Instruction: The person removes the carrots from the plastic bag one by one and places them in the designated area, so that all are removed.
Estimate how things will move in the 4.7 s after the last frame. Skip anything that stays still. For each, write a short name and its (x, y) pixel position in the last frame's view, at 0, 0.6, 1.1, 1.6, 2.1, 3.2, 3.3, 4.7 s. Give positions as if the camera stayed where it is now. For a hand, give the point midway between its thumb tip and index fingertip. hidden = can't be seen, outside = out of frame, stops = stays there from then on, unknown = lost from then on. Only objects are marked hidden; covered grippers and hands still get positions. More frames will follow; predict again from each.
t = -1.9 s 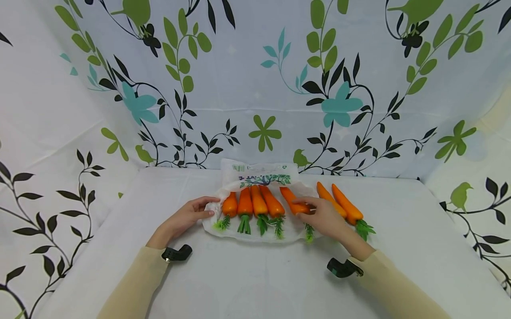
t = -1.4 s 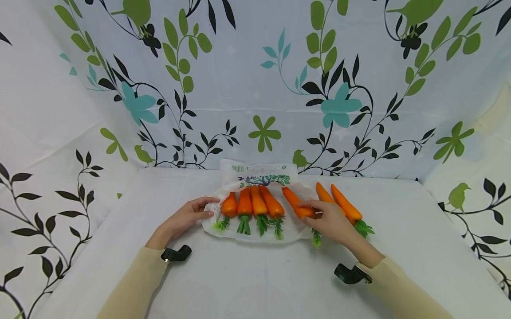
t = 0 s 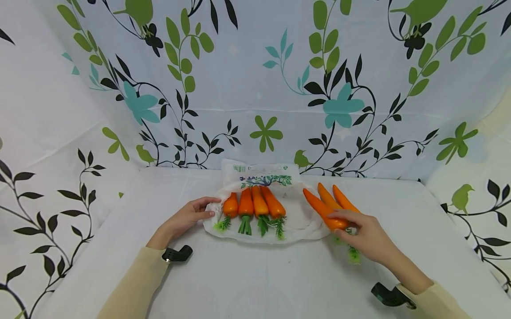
orange toy carrot with feathery leaves: (324, 211) (343, 214) (359, 206) (369, 207) (368, 207) (362, 206) stops
right hand: (326, 224) (346, 224) (361, 217) (370, 215) (367, 214) (360, 216) (360, 216) (358, 211)

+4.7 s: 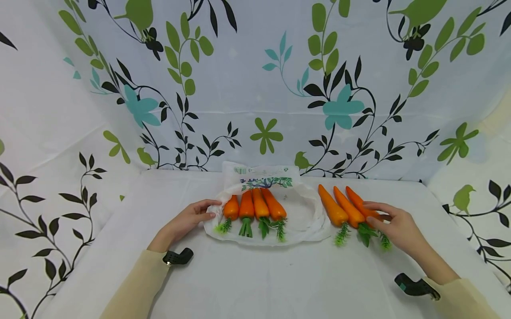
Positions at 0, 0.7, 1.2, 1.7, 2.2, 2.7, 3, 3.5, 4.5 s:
right hand: (359, 212) (338, 218) (325, 217) (309, 215) (291, 210) (278, 208) (272, 211) stops

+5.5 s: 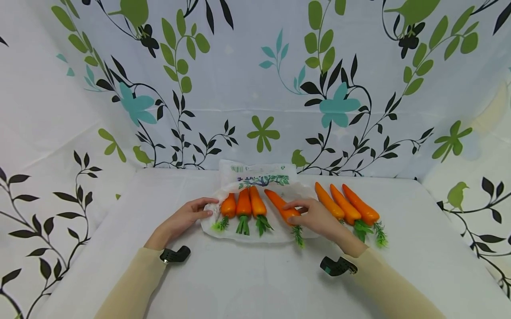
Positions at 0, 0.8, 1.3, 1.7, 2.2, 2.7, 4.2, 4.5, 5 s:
orange toy carrot with feathery leaves: (282, 206) (304, 210) (321, 213) (338, 214) (362, 206) (377, 202) (373, 204) stops
right hand: (281, 214) (308, 219) (327, 222) (345, 221) (368, 213) (379, 208) (377, 207) (378, 205) (367, 202)

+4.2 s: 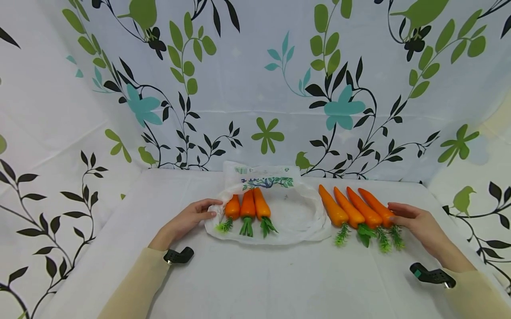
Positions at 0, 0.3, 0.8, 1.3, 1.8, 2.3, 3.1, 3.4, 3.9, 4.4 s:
right hand: (382, 210) (383, 208) (372, 204) (346, 208) (325, 210) (300, 210) (271, 207) (265, 207) (258, 209) (257, 212)

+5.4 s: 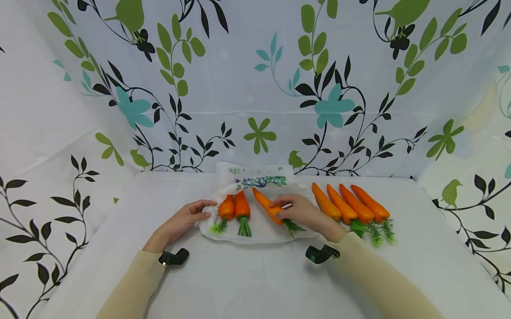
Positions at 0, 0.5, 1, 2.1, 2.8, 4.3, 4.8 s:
light orange toy carrot with broad leaves: (267, 206) (277, 207) (288, 209) (331, 209) (365, 198) (390, 203) (383, 205)
right hand: (269, 212) (279, 214) (291, 216) (337, 215) (369, 203) (391, 206) (386, 209)

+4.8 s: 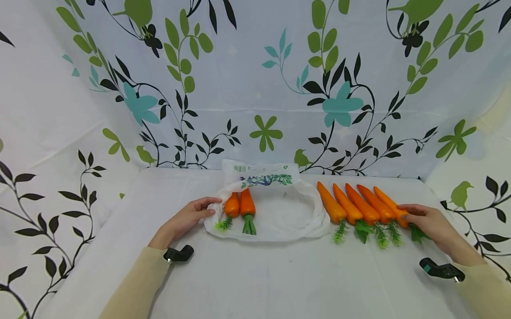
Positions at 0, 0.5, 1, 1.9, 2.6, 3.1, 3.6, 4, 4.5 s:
right hand: (393, 210) (396, 209) (399, 206) (378, 203) (342, 210) (308, 214) (276, 211) (260, 208) (250, 209)

